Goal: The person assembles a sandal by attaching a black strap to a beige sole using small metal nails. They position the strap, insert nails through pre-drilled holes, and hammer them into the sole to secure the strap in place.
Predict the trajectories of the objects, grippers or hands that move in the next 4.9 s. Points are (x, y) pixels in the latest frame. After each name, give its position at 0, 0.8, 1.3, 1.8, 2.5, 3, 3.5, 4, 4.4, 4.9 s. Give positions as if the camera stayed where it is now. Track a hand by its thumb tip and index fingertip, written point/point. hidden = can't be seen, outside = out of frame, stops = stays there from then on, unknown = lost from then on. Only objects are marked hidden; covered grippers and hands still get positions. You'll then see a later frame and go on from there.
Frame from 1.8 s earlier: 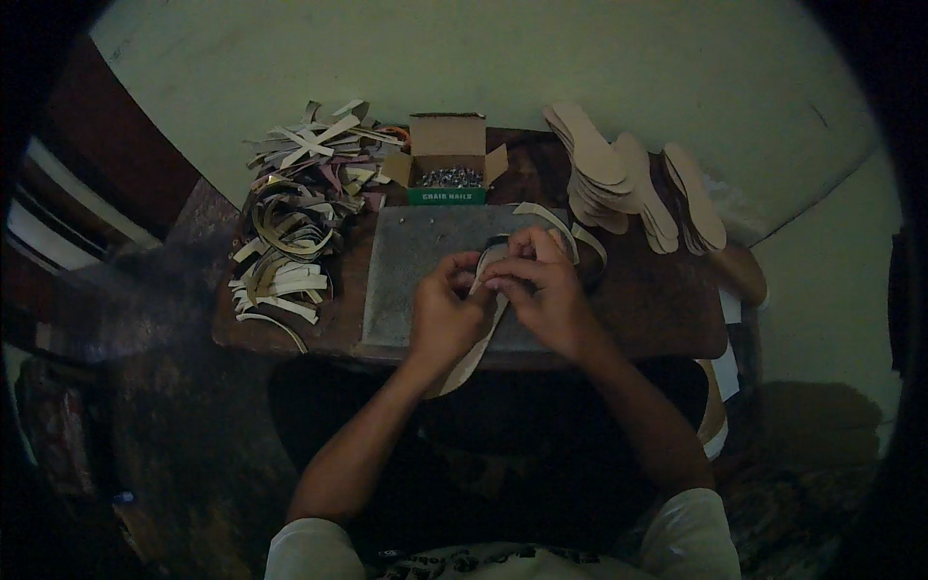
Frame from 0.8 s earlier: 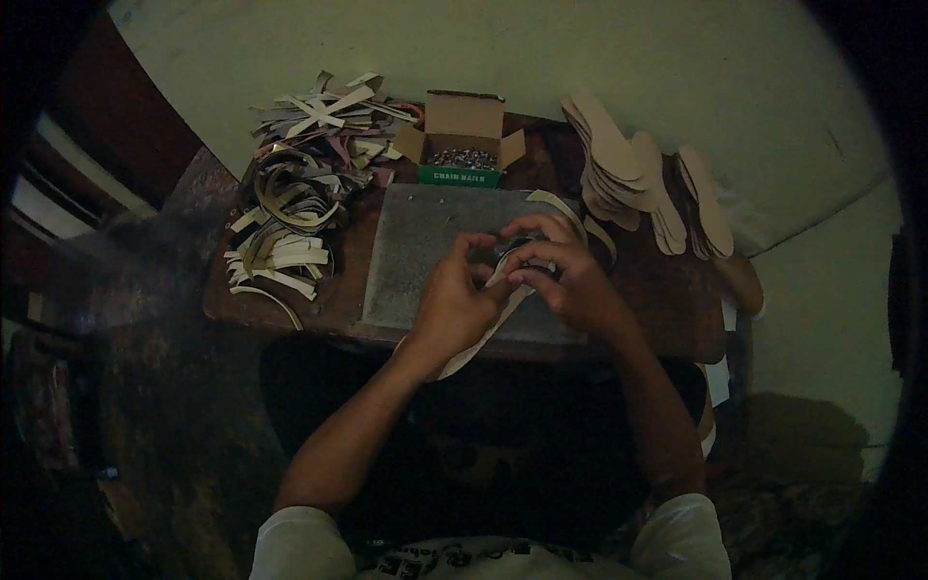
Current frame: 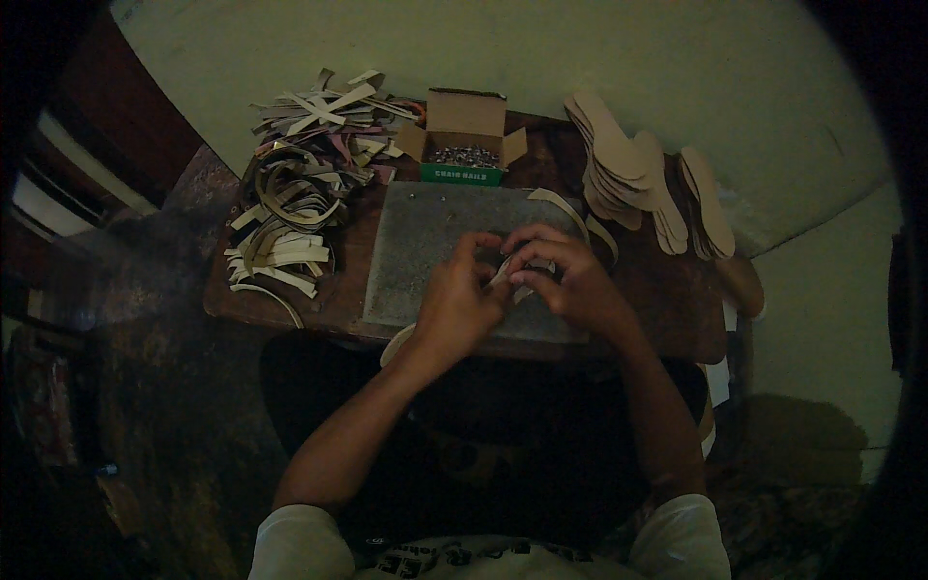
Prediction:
beige sandal sole with printed text: (500, 290) (518, 294) (516, 293) (390, 345) (410, 274) (487, 299) (495, 290) (493, 289) (491, 284) (509, 304)
black heel strap: hidden (535, 267) (532, 268) (530, 267) (427, 170) (505, 201) (492, 194) (492, 199) (486, 195) (506, 215)
left hand: (514, 280)/(495, 243) (519, 292)/(498, 246) (517, 290)/(497, 249) (511, 284)/(491, 250) (424, 211)/(385, 200) (498, 246)/(463, 233) (492, 239)/(459, 231) (491, 246)/(461, 232) (485, 240)/(456, 224) (505, 263)/(487, 237)
right hand: (518, 282)/(520, 274) (521, 291)/(516, 271) (520, 287)/(515, 271) (510, 281)/(507, 265) (511, 253)/(510, 241) (538, 246)/(542, 236) (522, 252)/(524, 241) (511, 267)/(509, 256) (502, 281)/(504, 266) (520, 273)/(515, 260)

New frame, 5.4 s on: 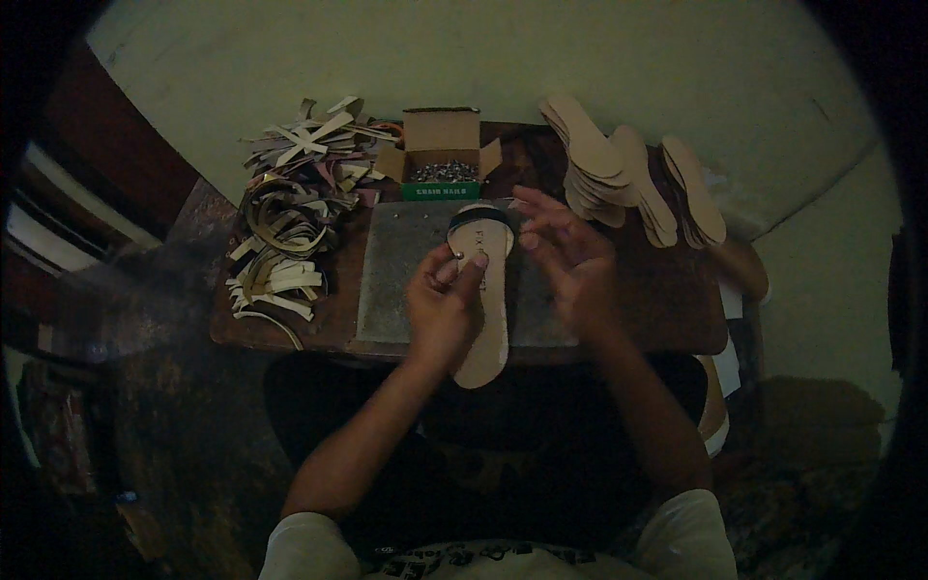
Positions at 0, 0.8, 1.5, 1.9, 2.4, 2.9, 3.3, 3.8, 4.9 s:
right hand: (524, 244)/(523, 231) (502, 262)/(500, 254) stops

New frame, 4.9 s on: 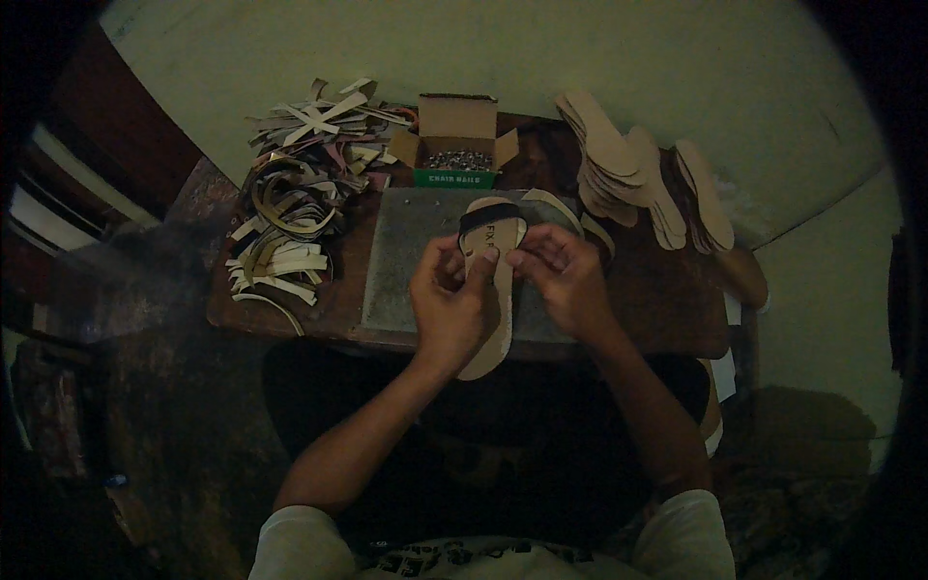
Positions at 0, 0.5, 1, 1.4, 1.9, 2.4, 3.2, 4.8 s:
beige sandal sole with printed text: (497, 290) (500, 295) (494, 288) (494, 287) (514, 281) (524, 296) (546, 267) (553, 255)
black heel strap: (492, 213) (496, 223) (490, 204) (501, 199) (503, 199) (493, 205) (482, 232) (479, 229)
left hand: (492, 254)/(479, 242) (496, 257)/(483, 247) (492, 245)/(479, 232) (486, 240)/(484, 232) (488, 240)/(481, 232) (475, 228)/(468, 213) (483, 238)/(482, 228) (485, 245)/(486, 217)
right hand: (511, 259)/(518, 245) (513, 257)/(526, 249) (514, 245)/(511, 235) (522, 240)/(525, 236) (526, 236)/(526, 226) (517, 247)/(515, 229) (520, 284)/(526, 228) (526, 282)/(530, 213)

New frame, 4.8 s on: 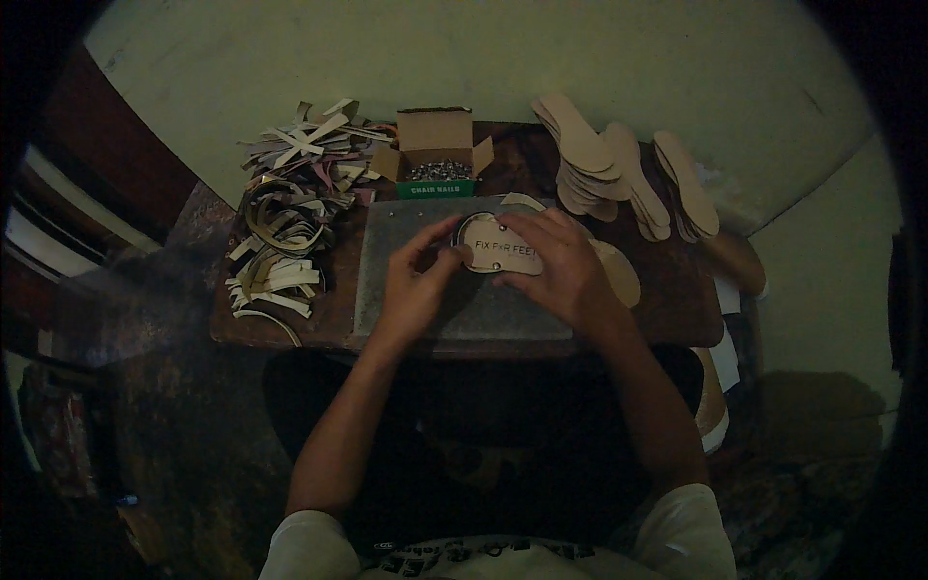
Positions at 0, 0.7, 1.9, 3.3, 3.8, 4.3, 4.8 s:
beige sandal sole with printed text: (531, 255) (532, 238) (485, 243) (504, 279) (499, 283) (496, 284) (447, 247)
black heel strap: (457, 235) (461, 245) (497, 348) (505, 372) (484, 372) (473, 372) (451, 345)
black strap with cream lining: (526, 200) (526, 200) (526, 200) (509, 262) (502, 255) (486, 251) (455, 221)
left hand: (463, 250)/(464, 224) (451, 247)/(456, 235) (467, 249)/(465, 238) (489, 288)/(479, 238) (484, 276)/(478, 244) (480, 271)/(480, 248) (429, 239)/(437, 236)
right hand: (506, 283)/(504, 216) (522, 261)/(518, 206) (495, 259)/(490, 242) (508, 266)/(504, 255) (498, 261)/(502, 239) (504, 265)/(497, 245) (504, 248)/(526, 213)

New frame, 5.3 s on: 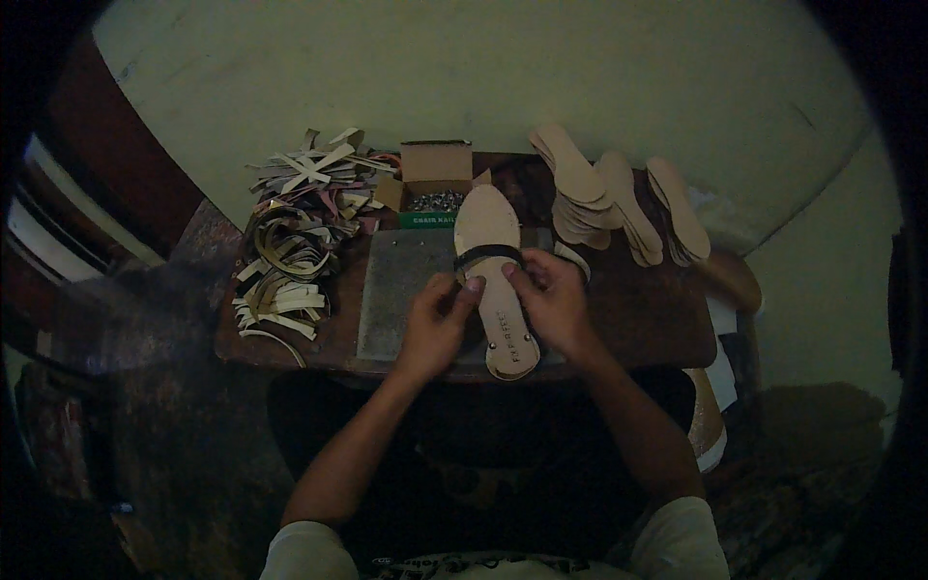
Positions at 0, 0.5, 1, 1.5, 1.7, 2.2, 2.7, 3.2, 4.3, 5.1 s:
beige sandal sole with printed text: (494, 281) (490, 285) (499, 280) (486, 297) (490, 299) (490, 289) (492, 284) (494, 287) (465, 292) (471, 298)
black heel strap: (513, 377) (519, 376) (523, 370) (503, 387) (505, 389) (514, 380) (509, 376) (509, 379) (465, 382) (475, 390)
black strap with cream lining: (489, 252) (479, 265) (491, 262) (486, 247) (485, 254) (481, 261) (488, 263) (494, 267) (472, 262) (473, 260)
left hand: (470, 284)/(473, 287) (460, 283)/(457, 266) (477, 291)/(478, 274) (466, 285)/(448, 255) (464, 277)/(440, 231) (441, 281)/(441, 262) (460, 285)/(450, 261) (461, 288)/(458, 262) (451, 276)/(447, 263) (458, 278)/(469, 279)
right hand: (506, 270)/(506, 261) (504, 275)/(507, 261) (506, 279)/(506, 263) (492, 290)/(490, 282) (494, 290)/(495, 282) (500, 280)/(500, 266) stops

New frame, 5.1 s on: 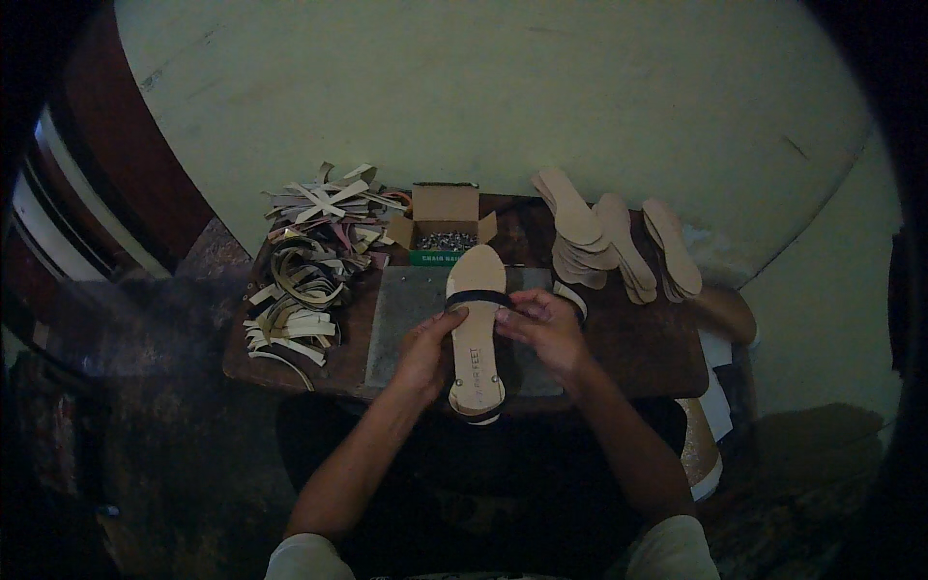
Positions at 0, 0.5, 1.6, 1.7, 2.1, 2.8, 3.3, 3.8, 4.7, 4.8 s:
beige sandal sole with printed text: (476, 332) (472, 324) (473, 329) (474, 327) (477, 325) (459, 325) (467, 342) (475, 368) (477, 387) (476, 387)
black heel strap: (477, 418) (465, 410) (459, 416) (460, 414) (470, 409) (451, 406) (441, 426) (427, 437) stops
black strap with cream lining: (478, 297) (474, 306) (474, 303) (475, 301) (476, 303) (460, 301) (481, 312) (496, 343) (507, 356) (506, 357)
left hand: (464, 314)/(473, 314) (460, 315)/(458, 311) (464, 312)/(460, 314) (465, 310)/(459, 311) (472, 318)/(465, 313) (457, 312)/(459, 311) (471, 325)/(475, 331) (487, 358)/(484, 353) (495, 370)/(493, 368) (493, 369)/(491, 367)
right hand: (502, 314)/(507, 299) (494, 326)/(500, 304) (495, 328)/(498, 304) (496, 327)/(499, 302) (500, 326)/(503, 302) (523, 345)/(520, 335) (522, 339)/(518, 327) (526, 331)/(524, 321) (506, 347)/(502, 339) (505, 347)/(500, 339)

